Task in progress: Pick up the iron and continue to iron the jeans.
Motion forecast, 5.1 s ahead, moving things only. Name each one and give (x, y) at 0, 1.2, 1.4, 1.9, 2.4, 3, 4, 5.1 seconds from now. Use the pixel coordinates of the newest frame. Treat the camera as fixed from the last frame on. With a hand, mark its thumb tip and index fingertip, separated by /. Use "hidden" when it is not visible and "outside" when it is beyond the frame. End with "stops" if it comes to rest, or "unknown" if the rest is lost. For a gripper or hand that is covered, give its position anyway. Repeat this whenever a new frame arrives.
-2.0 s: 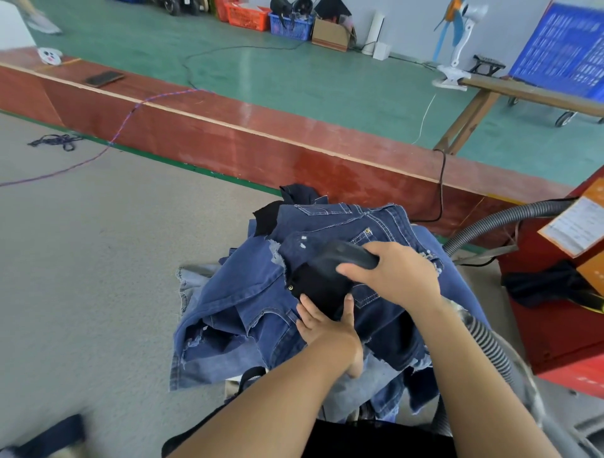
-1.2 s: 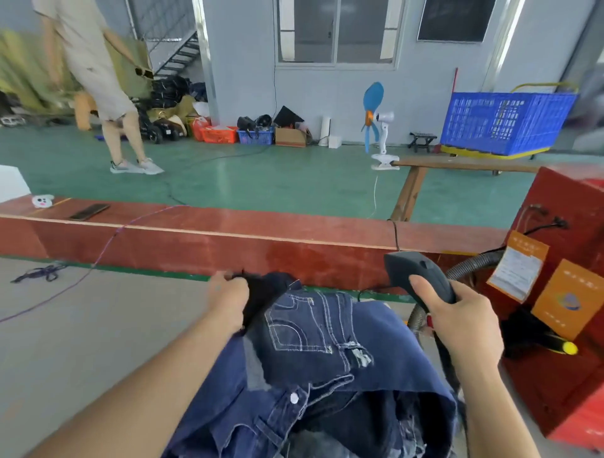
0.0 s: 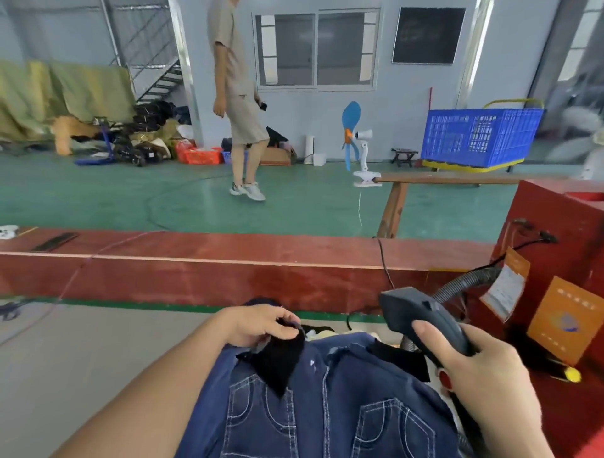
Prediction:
dark grey handheld iron with hose: (423, 321) (359, 332) (357, 338) (337, 392) (312, 406) (363, 329) (355, 329) (320, 392)
dark blue jeans with white stitching: (321, 401) (298, 422) (308, 425) (313, 433) (311, 447) (313, 452) stops
left hand: (292, 339)/(295, 334) (348, 444)/(345, 437) (334, 445)/(327, 414) (305, 449)/(288, 420) outside/(278, 427) outside/(301, 424) outside/(298, 429) outside/(292, 433)
right hand: (414, 321)/(429, 345) (350, 331)/(365, 340) (351, 338)/(364, 352) (329, 395)/(359, 405) (307, 415)/(332, 411) (355, 335)/(381, 349) (348, 335)/(374, 351) (314, 392)/(341, 402)

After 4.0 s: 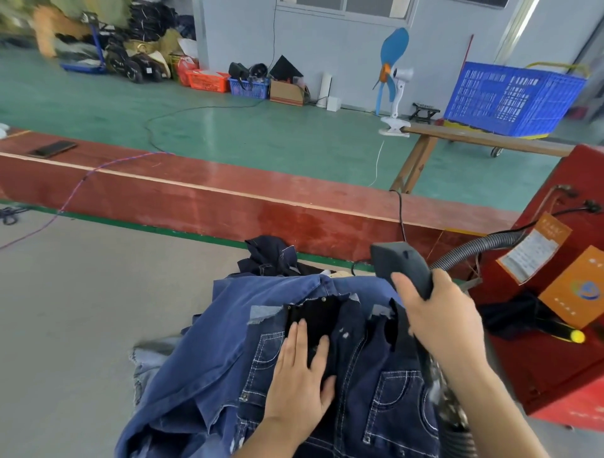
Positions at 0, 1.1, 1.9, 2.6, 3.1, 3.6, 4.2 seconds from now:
dark grey handheld iron with hose: (402, 266) (353, 321) (345, 319) (343, 309) (356, 326) (360, 272) (332, 304)
left hand: (327, 395)/(318, 352) (325, 403)/(312, 355) (338, 378)/(351, 335) (340, 382)/(350, 337) (340, 382)/(348, 339) (340, 380)/(351, 334) (338, 379)/(339, 338)
right hand: (395, 271)/(419, 289) (348, 321)/(372, 332) (343, 317)/(365, 326) (340, 306)/(359, 310) (350, 324)/(378, 340) (352, 274)/(372, 285) (328, 303)/(350, 301)

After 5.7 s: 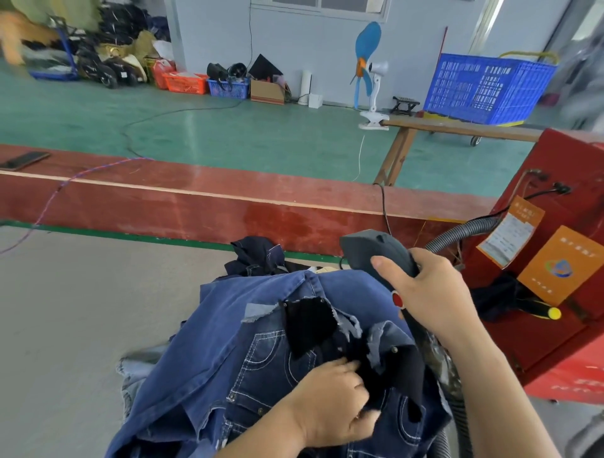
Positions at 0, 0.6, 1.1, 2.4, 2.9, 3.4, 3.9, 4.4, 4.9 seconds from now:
dark grey handheld iron with hose: (377, 254) (379, 270) (355, 306) (363, 264) (304, 302) (311, 310) (315, 298) (315, 298) (325, 289)
left hand: (367, 405)/(351, 399) (373, 369)/(365, 313) (366, 393)/(355, 346) (353, 352)/(329, 302) (338, 382)/(308, 329) (337, 383)/(311, 331) (339, 383)/(318, 330) stops
right hand: (375, 256)/(396, 279) (375, 271)/(401, 292) (350, 305)/(375, 311) (358, 263)/(377, 281) (301, 303)/(321, 300) (308, 307)/(331, 309) (313, 301)/(337, 308) (315, 299)/(339, 305) (321, 283)/(343, 294)

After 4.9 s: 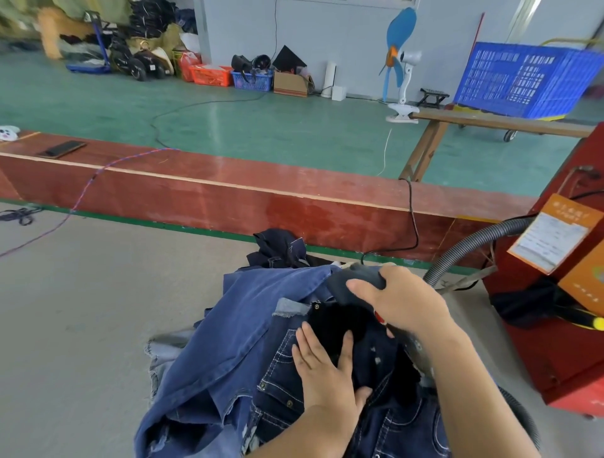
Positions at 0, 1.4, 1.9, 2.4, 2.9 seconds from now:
dark grey handheld iron with hose: (355, 284) (343, 314) (359, 286) (430, 257) (411, 283)
left hand: (365, 381)/(345, 328) (363, 392)/(365, 337) (343, 430)/(348, 356) (358, 353)/(352, 322) (364, 382)/(363, 330)
right hand: (351, 278)/(374, 290) (339, 307)/(364, 314) (355, 280)/(386, 294) (425, 251)/(444, 278) (404, 280)/(422, 290)

